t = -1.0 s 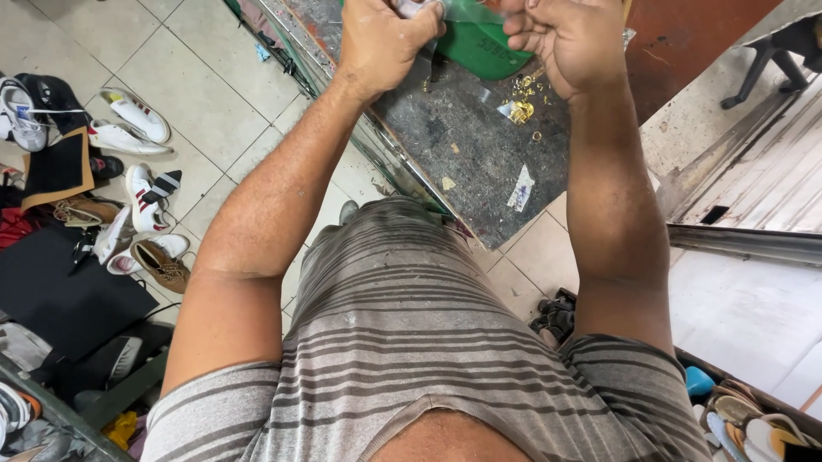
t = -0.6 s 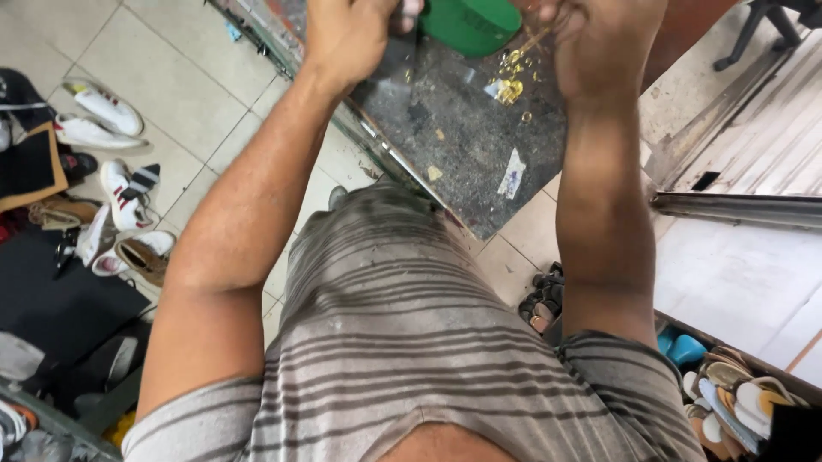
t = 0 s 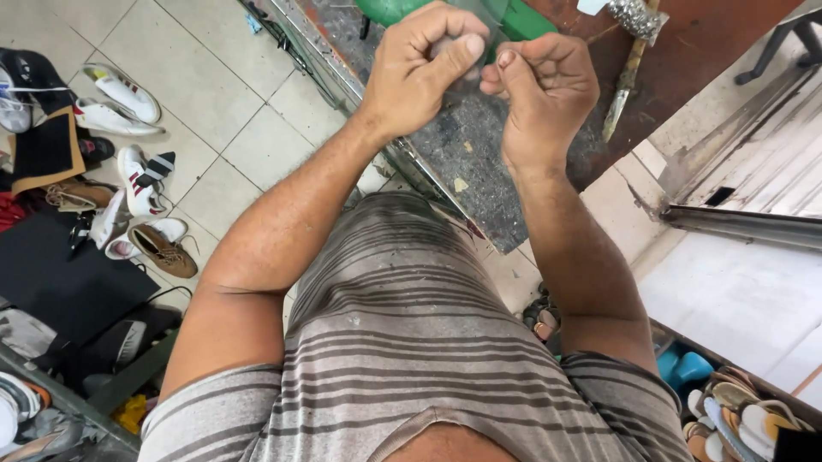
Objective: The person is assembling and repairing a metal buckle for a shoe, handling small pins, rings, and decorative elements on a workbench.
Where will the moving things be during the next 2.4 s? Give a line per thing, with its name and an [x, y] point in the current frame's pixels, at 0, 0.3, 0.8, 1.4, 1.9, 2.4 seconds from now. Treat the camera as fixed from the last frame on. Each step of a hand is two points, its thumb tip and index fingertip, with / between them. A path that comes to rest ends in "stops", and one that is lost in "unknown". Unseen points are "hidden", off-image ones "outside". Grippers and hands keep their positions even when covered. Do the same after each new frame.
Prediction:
small clear plastic bag: [478, 58] [467, 40] [460, 47] [445, 38] [448, 54] [449, 28]
left hand: [473, 37]/[481, 46] [460, 9]/[448, 45] [454, 25]/[437, 51] [441, 31]/[432, 58] [436, 37]/[445, 55] [441, 8]/[433, 39]
right hand: [504, 49]/[524, 52] [503, 27]/[512, 26] [488, 21]/[484, 21] outside [502, 13]/[489, 21] [540, 21]/[543, 35]

